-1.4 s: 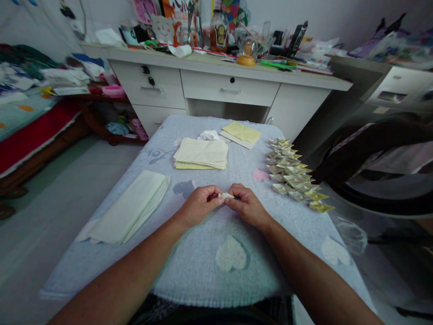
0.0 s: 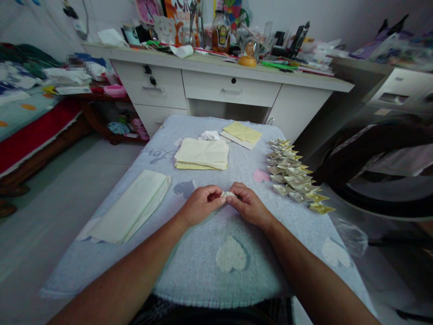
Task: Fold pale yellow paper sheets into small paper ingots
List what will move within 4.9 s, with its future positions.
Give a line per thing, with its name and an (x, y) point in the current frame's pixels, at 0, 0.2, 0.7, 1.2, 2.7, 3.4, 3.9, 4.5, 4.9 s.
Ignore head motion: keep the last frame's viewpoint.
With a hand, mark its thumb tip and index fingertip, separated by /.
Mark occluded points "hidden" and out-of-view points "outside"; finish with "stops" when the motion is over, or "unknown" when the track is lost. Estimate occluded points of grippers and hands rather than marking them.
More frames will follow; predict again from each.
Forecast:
left hand: (227, 199)/(222, 202) (225, 199)/(222, 201) (225, 197)/(220, 201) (220, 189)/(219, 186) (227, 199)/(224, 190) (220, 196)/(226, 188) (228, 201)/(225, 186) (224, 195)/(222, 195) (226, 196)/(223, 198)
right hand: (226, 197)/(232, 205) (224, 199)/(230, 205) (226, 197)/(231, 205) (230, 194)/(228, 202) (229, 196)/(227, 192) (238, 186)/(234, 188) (234, 187)/(232, 190) (226, 197)/(226, 195) (226, 196)/(228, 201)

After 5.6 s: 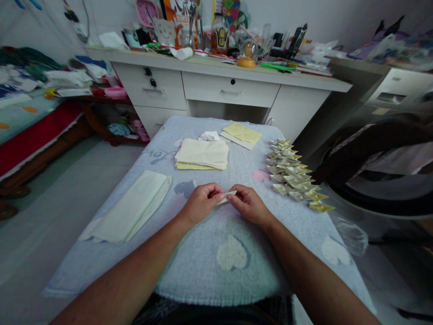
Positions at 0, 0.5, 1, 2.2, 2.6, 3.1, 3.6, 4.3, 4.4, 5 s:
small folded paper ingot: (226, 197) (226, 200) (228, 196) (228, 189) (228, 189) (227, 190) (224, 188) (222, 190) (223, 190) (228, 192)
left hand: (226, 195)/(222, 199) (226, 197)/(222, 202) (227, 196)/(226, 197) (228, 199)/(228, 191) (228, 198)/(230, 191) (227, 195)/(228, 189) (221, 193)/(220, 193) (222, 192)/(219, 194) (222, 193)/(219, 194) (228, 199)/(227, 190)
right hand: (227, 197)/(229, 201) (230, 194)/(233, 205) (235, 188)/(238, 196) (228, 196)/(232, 199) (229, 196)/(232, 199) (228, 197)/(231, 199) (226, 195)/(227, 194) stops

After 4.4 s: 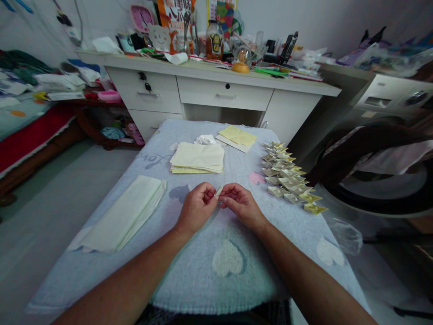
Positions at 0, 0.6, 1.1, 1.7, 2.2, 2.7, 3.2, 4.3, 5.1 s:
small folded paper ingot: (218, 193) (224, 196) (224, 198) (224, 199) (223, 199) (223, 197) stops
left hand: (218, 197)/(215, 198) (224, 203)/(222, 193) (225, 205)/(224, 200) (224, 203)/(223, 200) (224, 202)/(222, 199) (223, 200)/(219, 196) (221, 200)/(217, 190) (218, 198)/(223, 191) (223, 200)/(219, 187)

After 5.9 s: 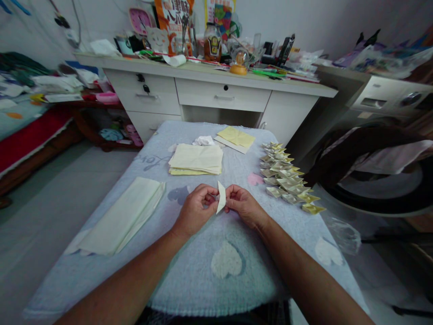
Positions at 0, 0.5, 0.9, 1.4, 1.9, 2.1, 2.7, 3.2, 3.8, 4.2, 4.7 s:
small folded paper ingot: (221, 197) (219, 202) (220, 202) (221, 202) (220, 204) (219, 205) (218, 206) (218, 206) (268, 163) (280, 155) (275, 150)
right hand: (223, 202)/(227, 199) (227, 198)/(227, 189) (225, 198)/(226, 197) (231, 193)/(230, 194) (228, 196)/(226, 196) (228, 197)/(227, 197) (226, 199)/(225, 199) (227, 197)/(225, 198) (278, 163)/(279, 162) (294, 154)/(293, 154) (294, 157)/(294, 152)

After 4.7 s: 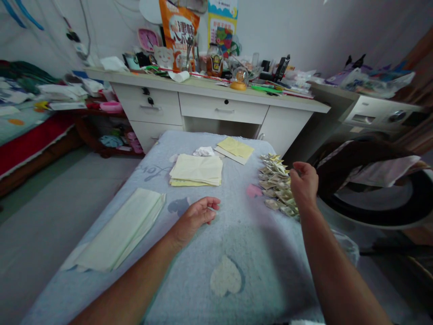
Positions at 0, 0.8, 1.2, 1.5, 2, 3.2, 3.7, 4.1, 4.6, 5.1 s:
pale yellow paper sheet: (197, 168) (196, 169) (197, 171) (201, 192) (218, 207) (217, 204) (219, 204) (218, 207) (219, 206) (218, 214)
left hand: (216, 213)/(220, 203) (200, 201)/(200, 197) (201, 195)/(200, 192) (200, 197)/(198, 189) (210, 204)/(206, 192) (201, 202)/(203, 199) (200, 213)/(208, 212) (207, 211)/(209, 206) (212, 207)/(207, 190) (210, 208)/(208, 195)
right hand: (291, 171)/(291, 166) (220, 180)/(212, 171) (218, 184)/(213, 185) (215, 219)/(216, 211) (235, 198)/(239, 189) (236, 201)/(233, 200) (236, 217)/(234, 216) (227, 208)/(228, 194) (229, 205)/(233, 206) (229, 209)/(230, 206)

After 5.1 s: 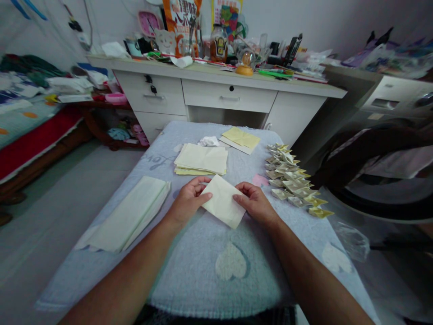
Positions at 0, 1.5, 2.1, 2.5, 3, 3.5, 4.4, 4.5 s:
left hand: (215, 195)/(212, 183) (214, 192)/(211, 194) (212, 191)/(209, 194) (212, 191)/(208, 195) (210, 196)/(209, 200) (210, 196)/(214, 190) (217, 217)/(218, 201) (216, 218)/(217, 201)
right hand: (234, 196)/(235, 194) (238, 191)/(244, 197) (241, 189)/(244, 194) (241, 188)/(245, 195) (237, 193)/(239, 198) (236, 194)/(238, 193) (222, 211)/(230, 197) (222, 212)/(230, 197)

